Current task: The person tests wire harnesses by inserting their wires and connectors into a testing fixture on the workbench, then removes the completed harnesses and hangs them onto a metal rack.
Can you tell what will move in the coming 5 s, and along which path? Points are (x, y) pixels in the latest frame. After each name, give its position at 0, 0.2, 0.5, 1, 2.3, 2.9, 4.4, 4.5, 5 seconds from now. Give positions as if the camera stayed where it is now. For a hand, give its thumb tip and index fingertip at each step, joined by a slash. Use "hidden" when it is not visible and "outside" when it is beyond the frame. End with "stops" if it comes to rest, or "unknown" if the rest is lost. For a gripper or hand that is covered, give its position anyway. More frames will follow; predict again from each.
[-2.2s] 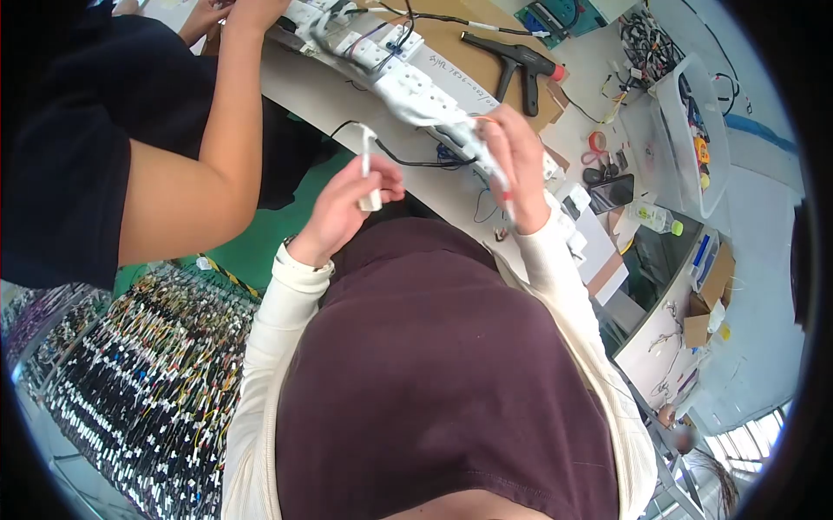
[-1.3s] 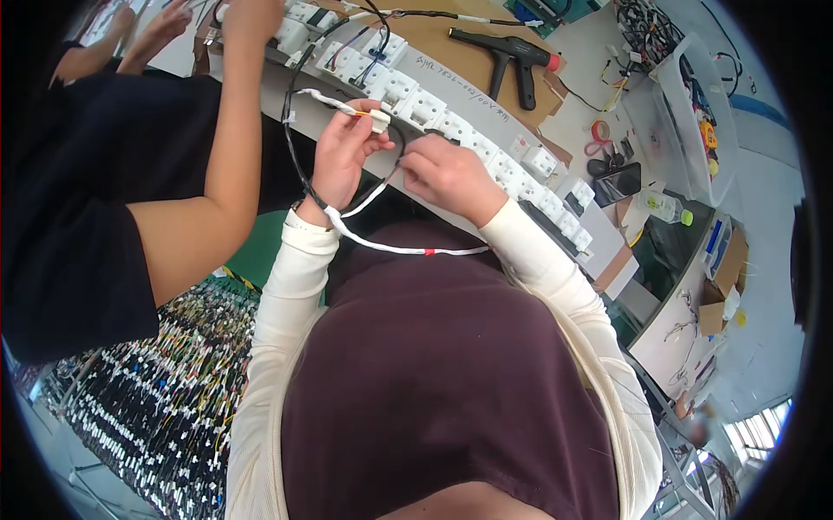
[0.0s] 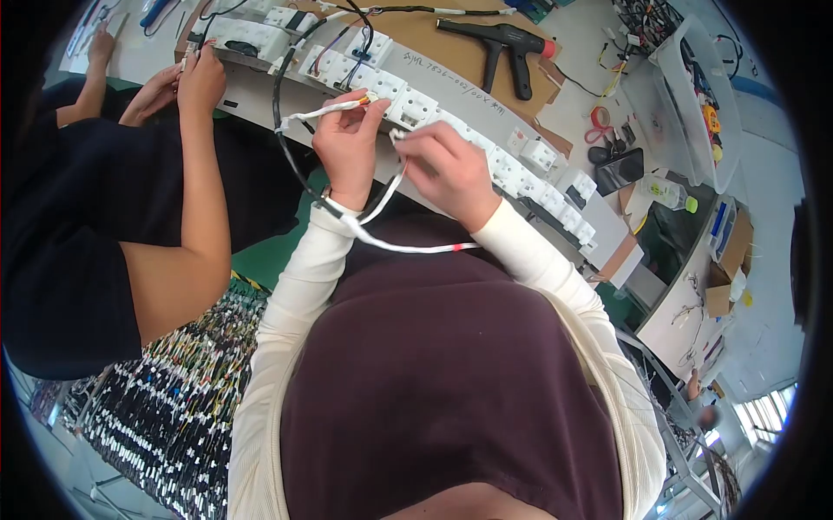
black and white wire harness: (289, 156) (290, 154) (297, 146) (295, 140) (300, 109) (297, 109) (322, 91) (319, 101) (308, 129)
left hand: (385, 104)/(367, 94) (390, 104)/(366, 99) (389, 99)/(367, 98) (380, 99)/(363, 100) (362, 100)/(354, 100) (376, 94)/(363, 102) (359, 103)/(351, 109) (359, 104)/(350, 111) (371, 102)/(345, 99)
right hand: (407, 162)/(402, 152) (409, 146)/(403, 138) (415, 136)/(409, 130) (416, 118)/(419, 113) (418, 117)/(436, 95) (419, 117)/(437, 97) (429, 117)/(438, 95) (428, 118)/(437, 96) (412, 100)/(412, 76)

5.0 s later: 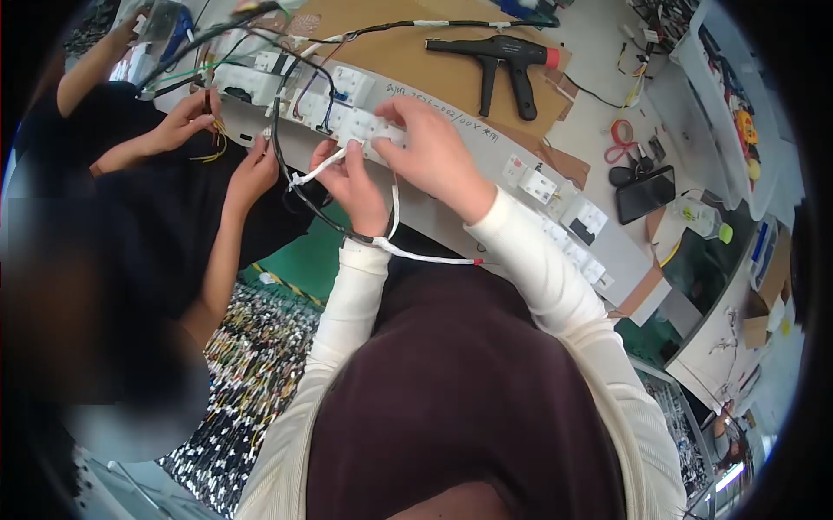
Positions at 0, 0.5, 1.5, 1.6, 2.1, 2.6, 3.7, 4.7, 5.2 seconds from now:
black and white wire harness: (289, 177) (298, 177) (324, 216) (318, 213) (354, 149) (345, 183) (300, 200) (282, 190) (282, 195)
left hand: (351, 142)/(330, 140) (362, 139)/(336, 132) (378, 237)/(363, 222) (345, 206)/(313, 197) (370, 278)/(375, 277) (461, 309)/(460, 301) (447, 215)/(463, 212) (452, 208)/(451, 199) (443, 204)/(444, 198)
right hand: (383, 141)/(385, 113) (412, 175)/(409, 148) (553, 317)/(532, 327) (586, 299)/(560, 316) (513, 331)/(496, 342) (477, 301)/(470, 295) (473, 243)/(474, 236) (491, 221)/(514, 202) (458, 210)/(463, 201)

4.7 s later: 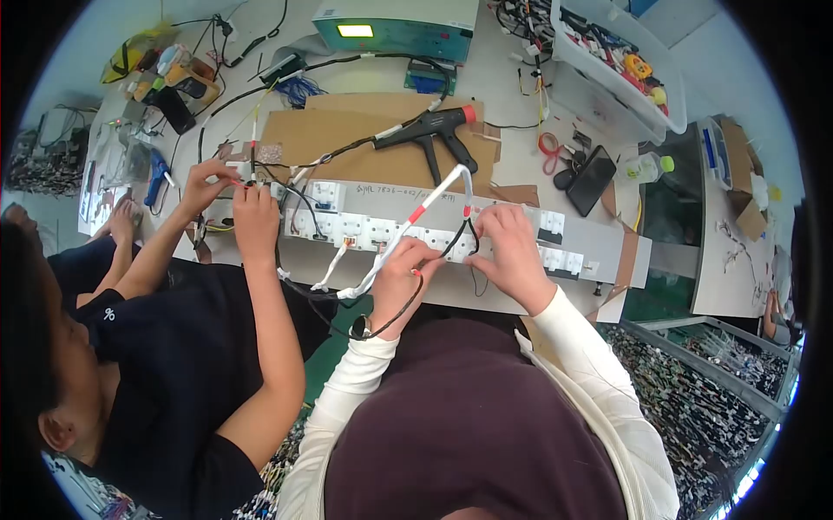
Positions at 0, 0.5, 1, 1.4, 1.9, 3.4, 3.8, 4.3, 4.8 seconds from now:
black and white wire harness: (302, 290) (302, 296) (306, 299) (307, 301) (366, 303) (384, 270) (381, 276) (379, 283) (396, 275)
left hand: (440, 262)/(436, 255) (432, 263)/(431, 257) (439, 278)/(428, 282) (403, 327)/(418, 361) (529, 267)/(542, 281) (501, 229)/(507, 220) (498, 227)/(503, 217) (505, 227)/(507, 219) (502, 226)/(499, 213)
right hand: (474, 260)/(483, 236) (445, 262)/(446, 253) (442, 261)/(447, 243) (454, 328)/(468, 290) (563, 206)/(536, 220) (515, 214)/(512, 206) (515, 213)/(514, 207) (514, 216)/(512, 211) (521, 219)/(523, 211)

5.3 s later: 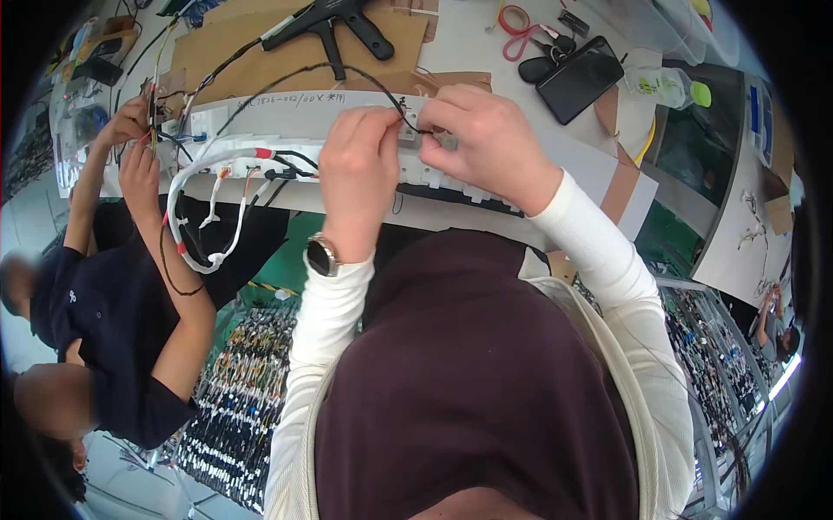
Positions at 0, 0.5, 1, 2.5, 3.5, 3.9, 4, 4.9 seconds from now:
black and white wire harness: (198, 247) (197, 247) (199, 242) (167, 224) (206, 190) (168, 257) (154, 303) (182, 299)
left hand: (391, 124)/(393, 115) (386, 132)/(397, 121) (375, 144)/(388, 121) (213, 206)/(179, 204) (184, 143)/(188, 134) (129, 192)/(139, 174) (101, 252)/(109, 229) (170, 415)/(172, 415)
right hand: (428, 133)/(430, 123) (417, 145)/(421, 134) (394, 139)/(386, 131) (450, 217)/(528, 199) (629, 248)/(646, 240) (553, 202)/(591, 198) (400, 208)/(404, 182) (346, 213)/(349, 212)

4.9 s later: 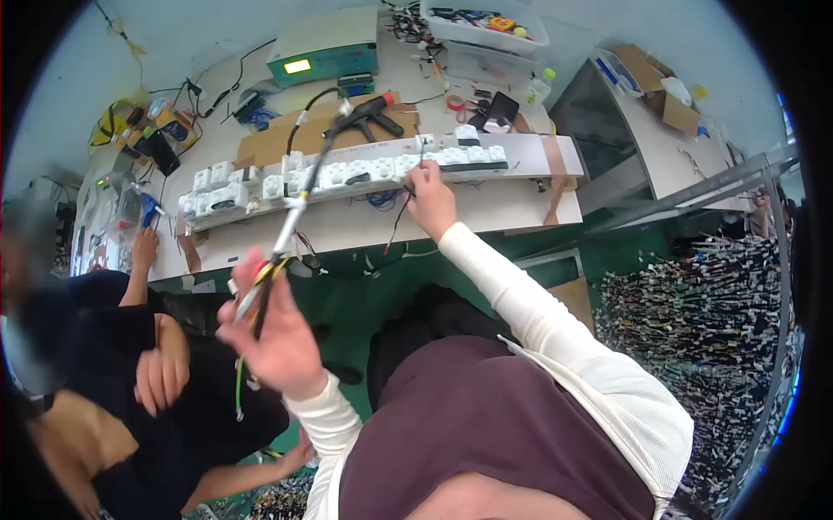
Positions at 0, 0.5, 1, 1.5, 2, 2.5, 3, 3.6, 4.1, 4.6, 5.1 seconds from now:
black and white wire harness: (310, 182) (375, 200) (647, 379) (745, 417) (756, 432) (708, 481) (693, 492) (679, 499) hidden hidden hidden
black and white wire harness: hidden hidden hidden hidden hidden hidden hidden hidden hidden (101, 424) (241, 122)
left hand: (216, 334)/(229, 311) (213, 512)/outside unknown
right hand: (407, 195)/(411, 185) (479, 124)/(485, 121) (636, 366)/(634, 351) (709, 460)/(685, 464) (745, 454)/(754, 414) unknown

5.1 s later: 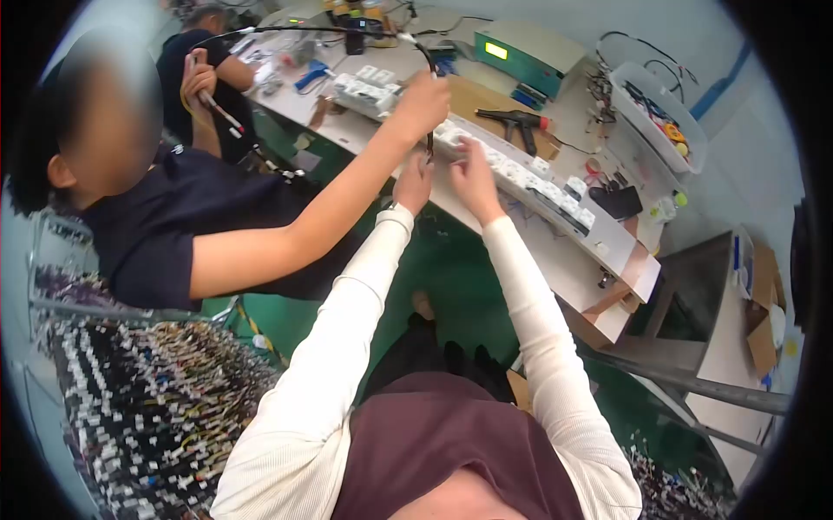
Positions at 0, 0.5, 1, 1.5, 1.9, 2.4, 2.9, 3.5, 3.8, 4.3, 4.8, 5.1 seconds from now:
black and white wire harness: (419, 49) (436, 61) (452, 35) (440, 57) (408, 53) (415, 56) (422, 65) (421, 57) (436, 88) (439, 51) (434, 43) (419, 36)
left hand: (434, 170)/(416, 150) (428, 113)/(450, 121) (424, 61)/(426, 73) (432, 110)/(426, 116) (409, 107)/(407, 117) (407, 98)/(411, 106) (393, 77)/(403, 84) (417, 149)/(431, 156) (413, 131)/(422, 145) (429, 66)/(435, 67) (464, 139)/(465, 143) (459, 142)/(463, 144)
right hand: (454, 167)/(457, 149) (432, 179)/(431, 174) (430, 119)/(421, 122) (404, 98)/(405, 90) (412, 121)/(399, 110) (396, 110)/(400, 107) (412, 104)/(417, 97) (430, 111)/(419, 120) (444, 65)/(432, 77) (446, 103)/(441, 114) (443, 93)/(436, 104) (446, 89)/(439, 102)

